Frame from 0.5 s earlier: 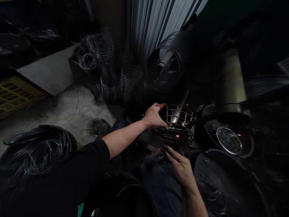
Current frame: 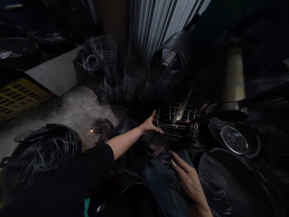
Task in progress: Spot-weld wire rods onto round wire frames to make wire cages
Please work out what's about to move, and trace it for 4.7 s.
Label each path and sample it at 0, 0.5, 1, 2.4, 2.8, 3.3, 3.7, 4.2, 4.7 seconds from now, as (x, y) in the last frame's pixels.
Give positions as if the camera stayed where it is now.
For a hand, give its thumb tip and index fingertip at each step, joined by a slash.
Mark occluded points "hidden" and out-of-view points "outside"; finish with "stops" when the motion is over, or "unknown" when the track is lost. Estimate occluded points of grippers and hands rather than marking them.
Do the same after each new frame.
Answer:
round wire cage: (178, 122) (173, 131) (163, 146) (181, 127) (181, 123) (179, 122) (168, 142) (175, 139) (180, 130)
left hand: (164, 133)/(159, 108) (158, 139)/(158, 110) (154, 158)/(160, 124) (169, 131)/(172, 108) (172, 128)/(172, 104) (165, 131)/(158, 108) (155, 148)/(162, 118) (165, 146)/(170, 119) (169, 137)/(174, 111)
right hand: (172, 162)/(169, 151) (166, 192)/(166, 171) (164, 156)/(161, 148) (185, 133)/(180, 130) (197, 137)/(201, 129) (173, 157)/(174, 144) (165, 156)/(160, 152) (176, 152)/(171, 145) (184, 138)/(177, 134)

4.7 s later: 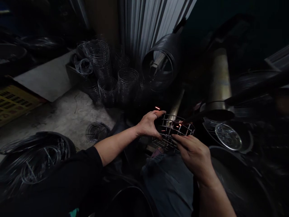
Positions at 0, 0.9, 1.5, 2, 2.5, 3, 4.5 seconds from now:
round wire cage: (174, 132) (175, 123) (160, 142) (166, 142) (173, 134) (175, 130) (163, 144)
left hand: (163, 139)/(167, 113) (164, 132)/(161, 102) (149, 149)/(154, 121) (159, 149)/(162, 123) (163, 139)/(166, 115) (165, 135)/(167, 111) (157, 153)/(161, 123)
right hand: (178, 140)/(172, 136) (180, 146)/(179, 139) (159, 164)/(154, 159) (168, 156)/(164, 147) (176, 143)/(172, 139) (178, 135)/(175, 132) (163, 154)/(159, 146)

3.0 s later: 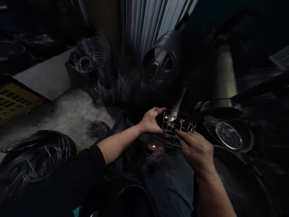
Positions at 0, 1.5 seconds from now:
round wire cage: (176, 129) (164, 143)
left hand: (166, 134)/(168, 110) (158, 152)/(162, 122)
right hand: (179, 134)/(175, 130) (164, 153)/(160, 145)

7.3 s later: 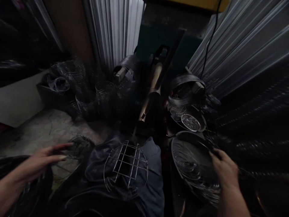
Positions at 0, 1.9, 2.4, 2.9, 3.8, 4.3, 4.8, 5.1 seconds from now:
round wire cage: (126, 169) (130, 160) (132, 162) (134, 159) (134, 160) (132, 161) (133, 161) (130, 163)
thin wire ring: hidden hidden (115, 181) (132, 162) (132, 162) (131, 164) (133, 163) (131, 164)
right hand: (210, 152)/(211, 150) (197, 137)/(197, 126) (135, 152)/(135, 145) (149, 163)/(151, 157) (149, 172)/(152, 159) (149, 173)/(147, 167) (151, 170)/(150, 162) (149, 172)/(153, 163)

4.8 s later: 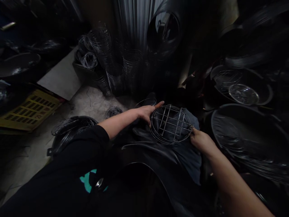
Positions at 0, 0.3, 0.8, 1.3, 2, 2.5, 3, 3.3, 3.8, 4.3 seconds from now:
thin wire ring: hidden hidden hidden hidden hidden hidden (171, 115) (176, 120) (177, 118) (174, 121)
left hand: (149, 126)/(162, 101) (152, 114)/(159, 102) (160, 108)/(167, 95) (158, 109)/(167, 95) (151, 122)/(167, 100) (135, 82)/(134, 66) (156, 98)/(164, 78) (165, 104)/(172, 87) (162, 106)/(167, 91) (162, 108)/(165, 96)
right hand: (189, 133)/(186, 127) (192, 132)/(192, 127) (191, 131)/(194, 125) (190, 132)/(195, 124) (183, 138)/(191, 127) unknown

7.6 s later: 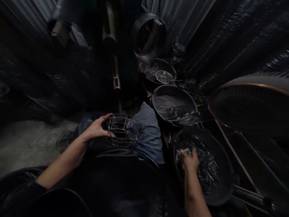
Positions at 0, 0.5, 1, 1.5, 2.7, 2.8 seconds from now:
round wire cage: (123, 130) (113, 114) (115, 109) (114, 100) (116, 86) (115, 84)
left hand: (115, 134)/(112, 114) (108, 125)/(101, 99) (115, 119)/(109, 97) (115, 109)/(106, 89) (114, 91)/(105, 74) (114, 89)/(104, 72)
right hand: (182, 146)/(186, 144) (152, 115)/(153, 112) (117, 115)/(115, 117) (119, 105)/(115, 106) unknown

